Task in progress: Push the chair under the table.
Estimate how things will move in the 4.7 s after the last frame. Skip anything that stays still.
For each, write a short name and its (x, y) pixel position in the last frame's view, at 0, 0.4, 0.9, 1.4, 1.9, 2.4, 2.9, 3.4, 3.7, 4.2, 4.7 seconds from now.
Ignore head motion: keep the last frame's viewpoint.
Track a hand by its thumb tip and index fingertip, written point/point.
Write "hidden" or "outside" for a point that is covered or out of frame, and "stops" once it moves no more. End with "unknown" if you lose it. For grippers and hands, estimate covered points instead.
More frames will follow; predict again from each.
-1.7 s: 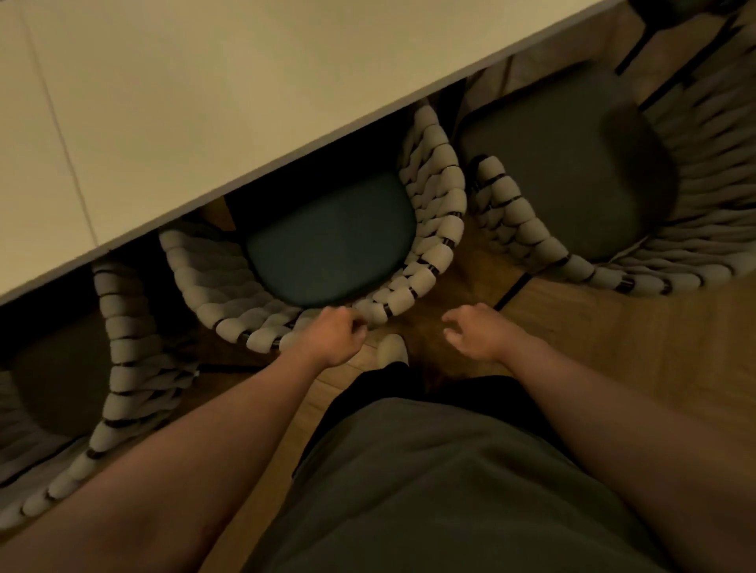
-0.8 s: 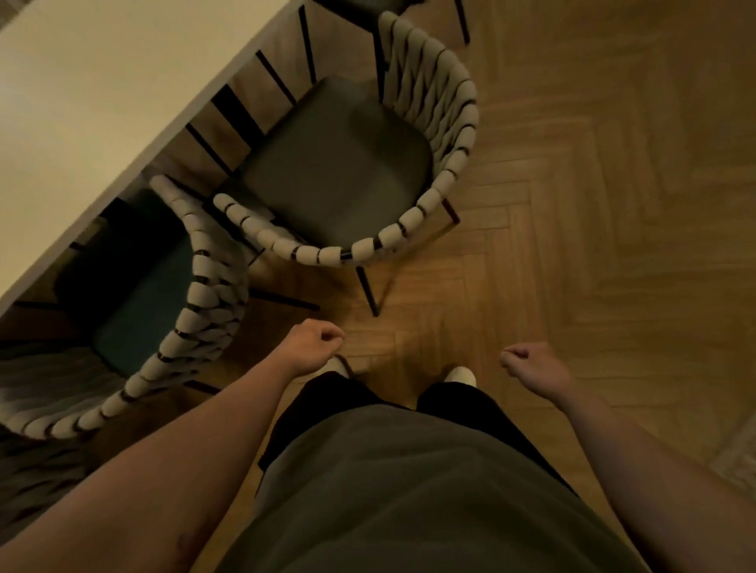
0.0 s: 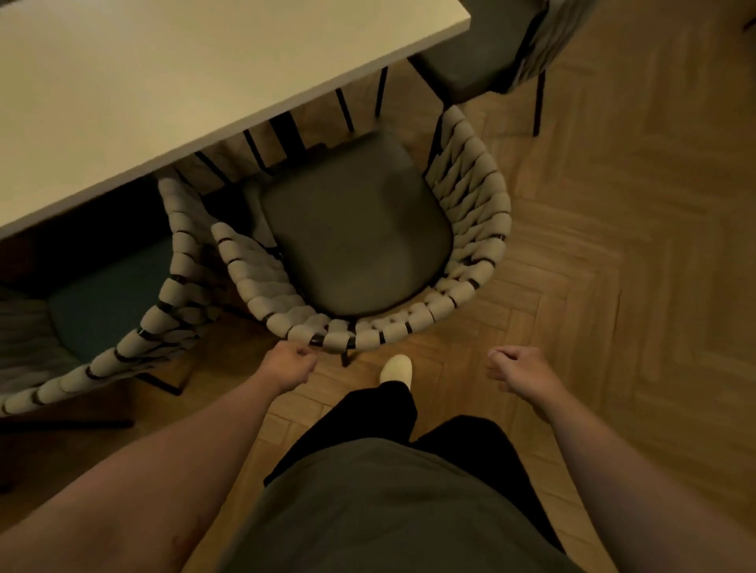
woven chair with grey seat: (364, 234) (364, 234) (368, 237) (370, 233) (358, 207) (344, 177) (340, 172) (339, 184) (341, 193) (343, 205) (335, 191)
left hand: (311, 356)/(315, 361) (310, 339)/(303, 347) (308, 318)/(294, 330) (298, 308)/(284, 313) (277, 278)/(268, 282) (253, 227)/(241, 245) (298, 238)/(276, 225) (335, 231)/(322, 252) (336, 230)/(325, 252) (341, 234)/(324, 261) (324, 245)/(324, 257)
right hand: (488, 352)/(483, 357) (482, 283)/(491, 290) (482, 233)/(487, 239) (482, 240)/(486, 236) (462, 209)/(467, 206) (433, 170)/(442, 170) (425, 186)/(432, 168) (385, 210)/(413, 219) (385, 207)/(412, 216) (389, 209)/(412, 220) (396, 217)/(402, 222)

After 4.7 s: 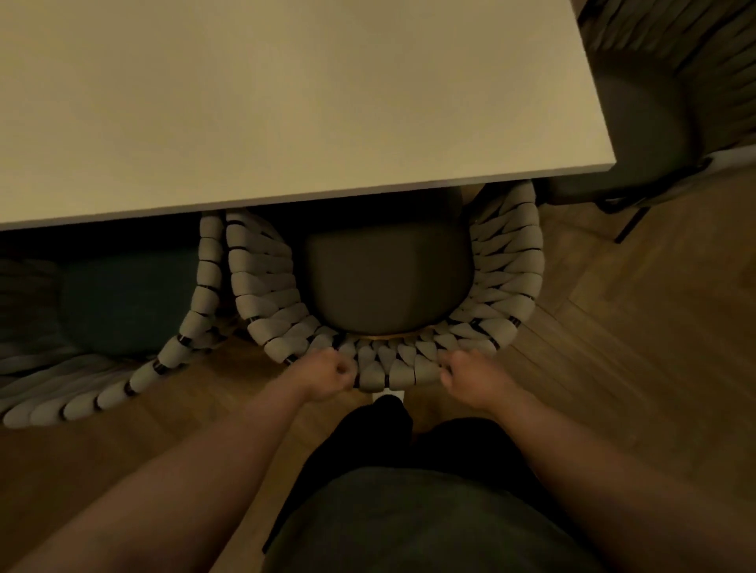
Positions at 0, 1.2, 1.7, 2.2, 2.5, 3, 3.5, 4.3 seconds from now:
left hand: (350, 374)/(344, 386) (665, 417)/(651, 411) outside outside outside outside outside outside
right hand: (439, 371)/(443, 376) outside/(735, 490) outside outside outside outside outside outside

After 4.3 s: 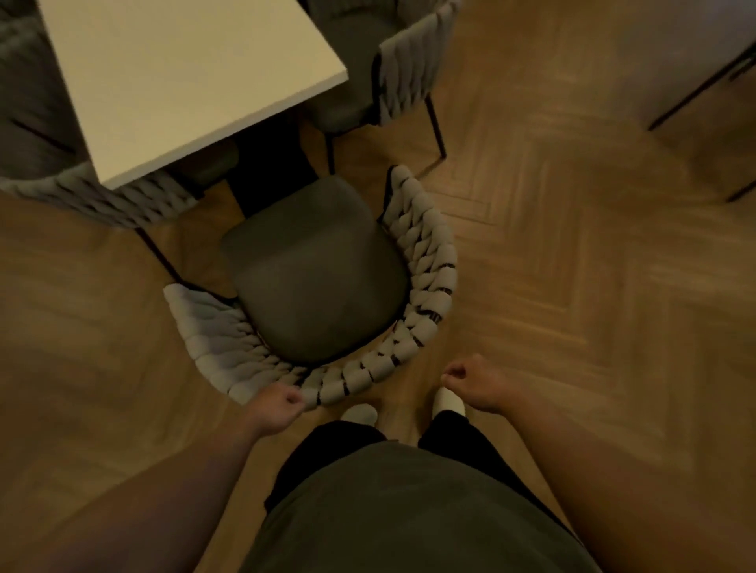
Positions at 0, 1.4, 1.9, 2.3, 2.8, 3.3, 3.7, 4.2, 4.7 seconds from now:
woven chair with grey seat: (325, 284) (326, 257) (326, 251) (328, 250) (295, 238) stops
left hand: (301, 405)/(299, 418) (272, 344)/(232, 333) (274, 333)/(238, 325) (274, 335)/(261, 339) (363, 314)/(371, 307) (507, 246)/(504, 247) (566, 176)/(565, 179) (530, 58)/(527, 64) outside
right hand: (443, 377)/(444, 389) (406, 287)/(414, 307) (406, 276)/(412, 288) (408, 271)/(412, 288) (469, 286)/(475, 297) (631, 267)/(632, 283) (667, 199)/(659, 210) (625, 48)/(619, 63) outside

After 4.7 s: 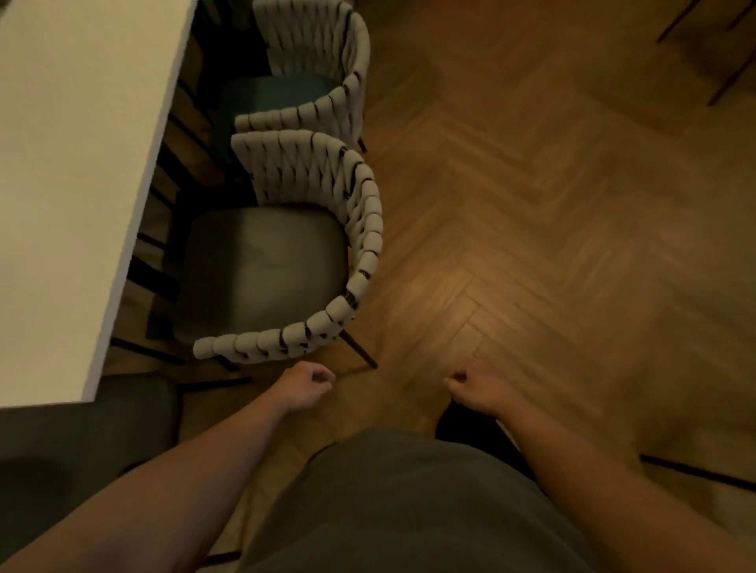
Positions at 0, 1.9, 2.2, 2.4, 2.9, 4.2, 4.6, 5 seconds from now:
woven chair with grey seat: (278, 260) (281, 256) (284, 260) (285, 255) (263, 246) (232, 243) (234, 244) (219, 243)
right hand: (443, 380)/(443, 390) (315, 154)/(321, 140) (316, 159)/(325, 150) (319, 155)/(321, 151) (295, 146)/(298, 144) (268, 184)/(288, 175) (284, 191)/(296, 179) (292, 177)/(298, 182)

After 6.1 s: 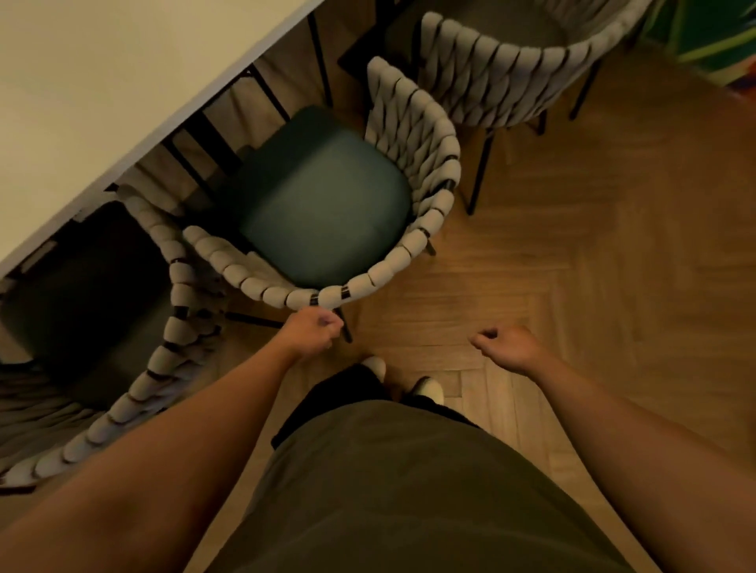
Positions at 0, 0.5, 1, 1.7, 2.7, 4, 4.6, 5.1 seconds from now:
woven chair with teal seat: (331, 201) (331, 201) (331, 201) (336, 211) (307, 180) (306, 156) (302, 159) (294, 145)
left hand: (338, 326)/(343, 331) (308, 284)/(315, 285) (310, 281)/(319, 280) (286, 282)/(273, 306) (231, 238)/(225, 251) (303, 176)/(302, 213) (289, 184)/(287, 214) (310, 196)/(309, 209)
right hand: (472, 335)/(471, 342) (460, 232)/(460, 246) (466, 180)/(473, 193) (426, 142)/(450, 137) (393, 106)/(402, 105) (360, 134)/(383, 138) (356, 144)/(377, 147) (360, 148)/(376, 153)

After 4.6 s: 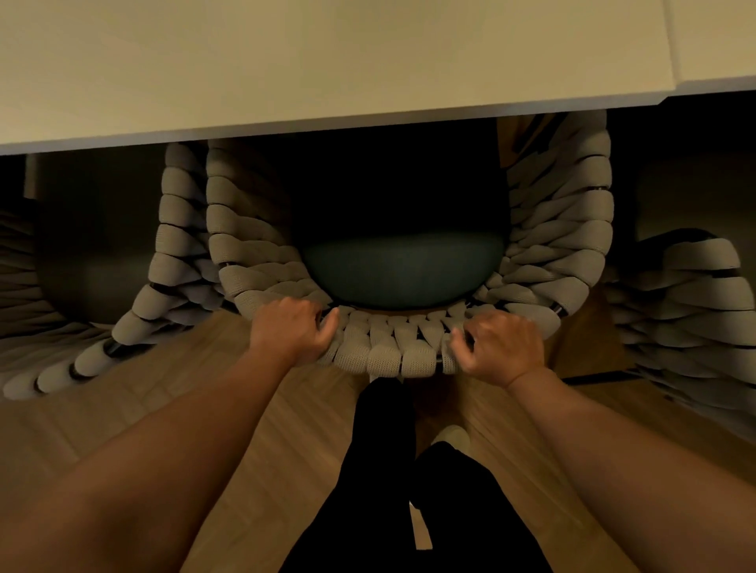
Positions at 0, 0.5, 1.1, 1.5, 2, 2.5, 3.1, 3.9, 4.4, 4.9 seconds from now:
woven chair with teal seat: (404, 242) (410, 220) stops
woven chair with grey seat: (697, 242) (697, 242) (697, 242) (697, 242) (697, 242) (697, 242) (697, 242) (732, 294) (733, 299) (728, 253)
left hand: (336, 307)/(307, 333) (339, 355)/(334, 350) (419, 398)/(421, 393) (597, 511)/(585, 497) outside outside outside outside/(709, 392) outside/(724, 368) outside/(720, 308)
right hand: (454, 329)/(478, 349) (450, 352)/(465, 369) (568, 472)/(552, 477) outside outside outside outside outside outside outside

